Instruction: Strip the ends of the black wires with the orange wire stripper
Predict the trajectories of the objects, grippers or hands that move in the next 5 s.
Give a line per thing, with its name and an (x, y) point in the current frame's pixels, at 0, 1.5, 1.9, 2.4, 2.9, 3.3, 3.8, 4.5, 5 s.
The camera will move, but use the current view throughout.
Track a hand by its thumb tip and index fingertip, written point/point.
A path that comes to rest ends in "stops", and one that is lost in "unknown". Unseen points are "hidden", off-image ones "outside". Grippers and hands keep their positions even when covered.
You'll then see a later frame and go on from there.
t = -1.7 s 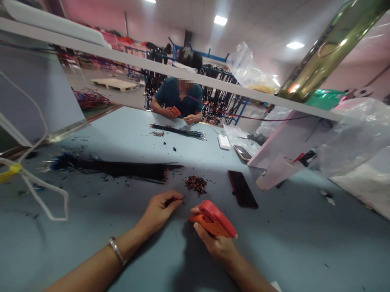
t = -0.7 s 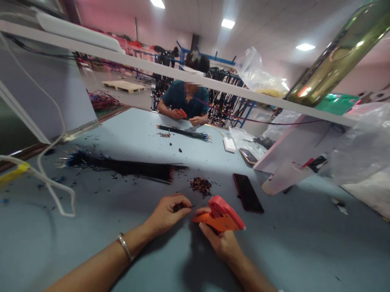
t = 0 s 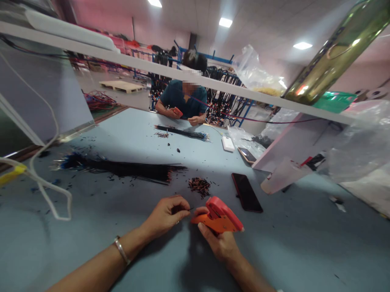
orange and red wire stripper: (218, 218) (216, 216) (215, 225) (214, 221) (214, 223) (214, 221) (215, 218) (222, 215) (207, 218)
single thin black wire: (190, 211) (192, 221) (193, 222) (192, 220) (191, 219) (190, 219) (188, 226) (179, 192) (181, 190)
left hand: (189, 212)/(187, 215) (196, 224)/(189, 225) (195, 225)/(193, 228) (194, 221)/(189, 223) (193, 222)/(189, 223) (193, 222)/(189, 222) (193, 221)/(189, 223) (183, 192)/(181, 198) (182, 193)/(185, 194)
right hand: (201, 224)/(197, 216) (198, 227)/(196, 214) (199, 227)/(195, 226) (197, 228)/(193, 220) (197, 228)/(193, 222) (196, 228)/(193, 225) (198, 229)/(195, 218) (206, 224)/(200, 217) (206, 244)/(199, 228)

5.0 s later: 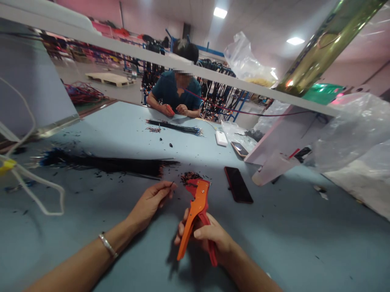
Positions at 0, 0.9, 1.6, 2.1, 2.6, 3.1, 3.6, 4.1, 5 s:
orange and red wire stripper: (197, 211) (201, 211) (195, 212) (194, 214) (194, 216) stops
single thin black wire: (172, 185) (171, 188) (174, 189) (175, 191) (175, 194) (174, 194) (175, 197) (175, 195) (174, 193)
left hand: (173, 187)/(176, 188) (173, 188)/(170, 193) (173, 188)/(171, 194) (173, 192)/(172, 198) (174, 193)/(172, 199) (174, 194)/(172, 201) (173, 197)/(172, 203) (173, 195)/(172, 201) (174, 193)/(173, 200)
right hand: (196, 236)/(189, 221) (206, 239)/(186, 215) (196, 224)/(182, 217) (196, 224)/(179, 220) (193, 231)/(181, 226) (192, 239)/(182, 234) (196, 242)/(182, 234) (193, 241)/(182, 234) (191, 238)/(184, 235)

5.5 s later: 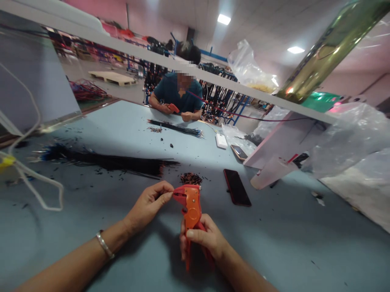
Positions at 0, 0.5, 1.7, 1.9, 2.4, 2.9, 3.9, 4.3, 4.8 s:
orange and red wire stripper: (193, 217) (193, 216) (193, 216) (193, 216) (193, 214) (203, 207) (195, 214) stops
right hand: (187, 235)/(183, 234) (187, 234)/(182, 232) (185, 231)/(186, 238) (184, 230)/(186, 238) (184, 227)/(188, 238) (195, 218)/(193, 222) (192, 230)/(182, 227) (190, 233)/(181, 227) (187, 233)/(180, 226)

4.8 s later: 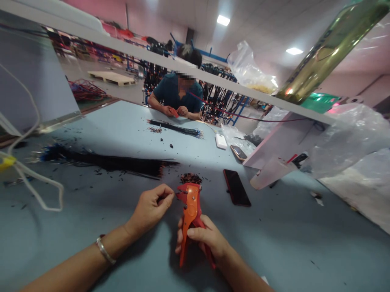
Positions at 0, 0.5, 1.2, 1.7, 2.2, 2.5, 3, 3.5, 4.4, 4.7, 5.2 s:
orange and red wire stripper: (192, 215) (191, 216) (198, 209) (199, 209) (186, 215) (185, 215) (185, 212) (187, 210) (206, 200) (197, 220) (198, 213)
single thin black wire: (175, 193) (173, 193) (173, 188) (179, 196) hidden hidden hidden hidden (170, 187) (167, 185) (166, 185)
left hand: (171, 195)/(171, 201) (171, 193)/(171, 199) (172, 188)/(173, 193) (179, 195)/(175, 202) (186, 206)/(182, 209) (187, 213)/(184, 213) (186, 214)/(181, 216) (188, 207)/(179, 213) (173, 188)/(170, 194) (169, 186)/(167, 189) (169, 185)/(167, 189)
right hand: (187, 233)/(180, 226) (187, 237)/(180, 229) (194, 224)/(187, 218) (191, 226)/(190, 219) (192, 232)/(189, 213) (194, 228)/(191, 206) (195, 225)/(193, 216) (195, 223)/(193, 217) (212, 211)/(197, 200) (201, 228)/(193, 227) (204, 209)/(189, 219)

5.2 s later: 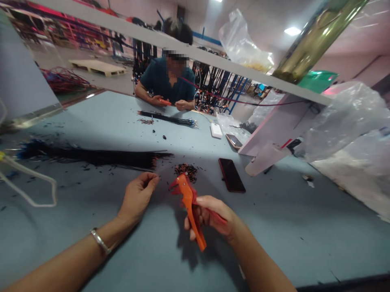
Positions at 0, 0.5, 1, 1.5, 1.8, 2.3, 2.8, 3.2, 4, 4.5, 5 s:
orange and red wire stripper: (191, 203) (188, 205) (192, 207) (200, 191) (197, 208) (195, 207) (194, 200) (193, 196) (214, 184) (211, 186) (208, 191)
right hand: (197, 199)/(183, 209) (193, 203)/(184, 213) (200, 207)/(185, 211) (203, 194)/(196, 200) (202, 212)/(192, 215) (201, 210)/(192, 215) (196, 201)/(192, 208) (195, 196)/(191, 206) (214, 177)/(210, 185) (212, 184)/(209, 193) (208, 193)/(209, 199)

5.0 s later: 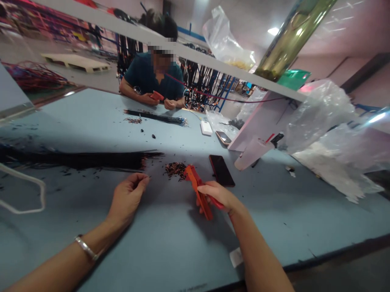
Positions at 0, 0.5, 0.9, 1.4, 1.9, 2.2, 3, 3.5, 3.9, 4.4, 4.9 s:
orange and red wire stripper: (199, 188) (195, 184) (183, 188) (178, 196) (178, 195) (179, 195) (177, 198) stops
single thin black wire: (149, 178) (150, 177) (155, 179) (156, 178) (155, 180) stops
left hand: (151, 177)/(149, 182) (152, 178)/(151, 181) (152, 181)/(156, 184) (154, 181)/(157, 182) (152, 183)/(155, 185) stops
right hand: (199, 190)/(200, 195) (196, 185)/(191, 190) (190, 217)/(174, 191) (189, 223)/(169, 200) (188, 222)/(171, 205) (187, 219)/(171, 201) (182, 220)/(171, 207) (177, 218)/(172, 210) (174, 219)/(174, 214) stops

